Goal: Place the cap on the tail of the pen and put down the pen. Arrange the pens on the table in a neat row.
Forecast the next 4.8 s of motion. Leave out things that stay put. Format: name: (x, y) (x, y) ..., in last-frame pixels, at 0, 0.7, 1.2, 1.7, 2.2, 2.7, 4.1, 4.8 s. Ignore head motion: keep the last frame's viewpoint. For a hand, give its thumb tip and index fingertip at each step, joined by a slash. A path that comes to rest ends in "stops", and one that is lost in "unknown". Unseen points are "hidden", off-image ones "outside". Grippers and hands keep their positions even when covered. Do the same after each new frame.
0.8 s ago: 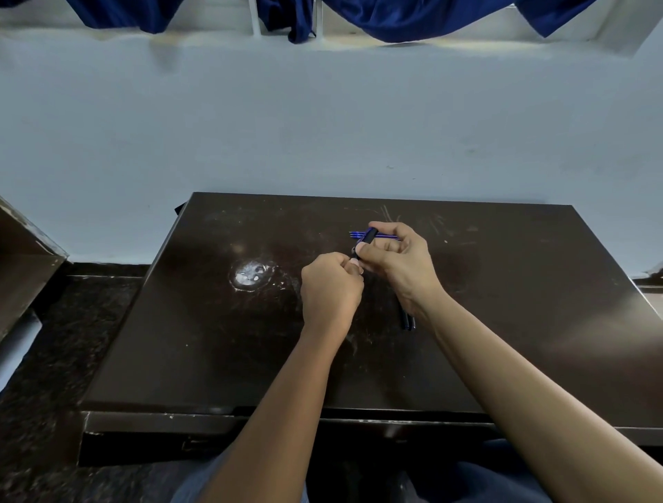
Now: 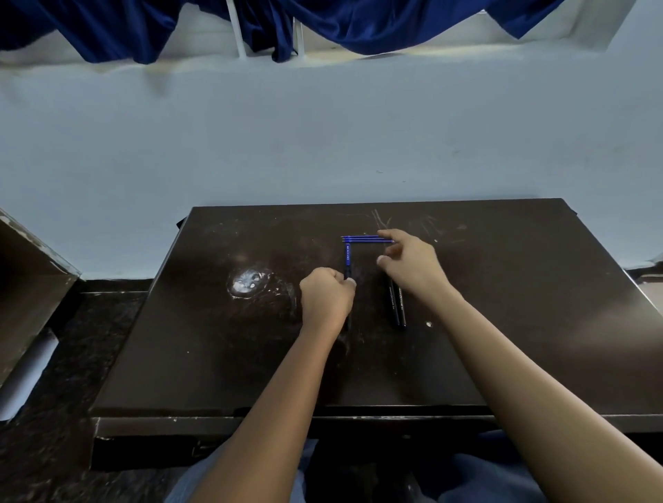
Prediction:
dark pen with blue cap: (348, 276) (376, 288) (380, 287) (361, 288) stops
dark pen with blue cap: (394, 296) (390, 290) (389, 292) (370, 290) stops
dark pen with blue cap: (400, 296) (398, 290) (397, 292) (378, 290) stops
bunch of blue pen refills: (371, 240) (371, 240) (371, 240) (371, 240) (371, 240) (370, 240) (435, 302) (435, 298)
left hand: (349, 277)/(352, 287) (384, 282)/(372, 276) (385, 284)/(378, 275) (367, 286)/(356, 271) (361, 279)/(354, 269) (354, 265)/(345, 258) (431, 312)/(418, 287) (437, 309)/(425, 276)
right hand: (382, 258)/(378, 231) (395, 297)/(398, 267) (393, 297)/(398, 269) (372, 296)/(378, 266) (375, 294)/(380, 265) (387, 242)/(374, 233) (438, 301)/(437, 299) (442, 294)/(434, 285)

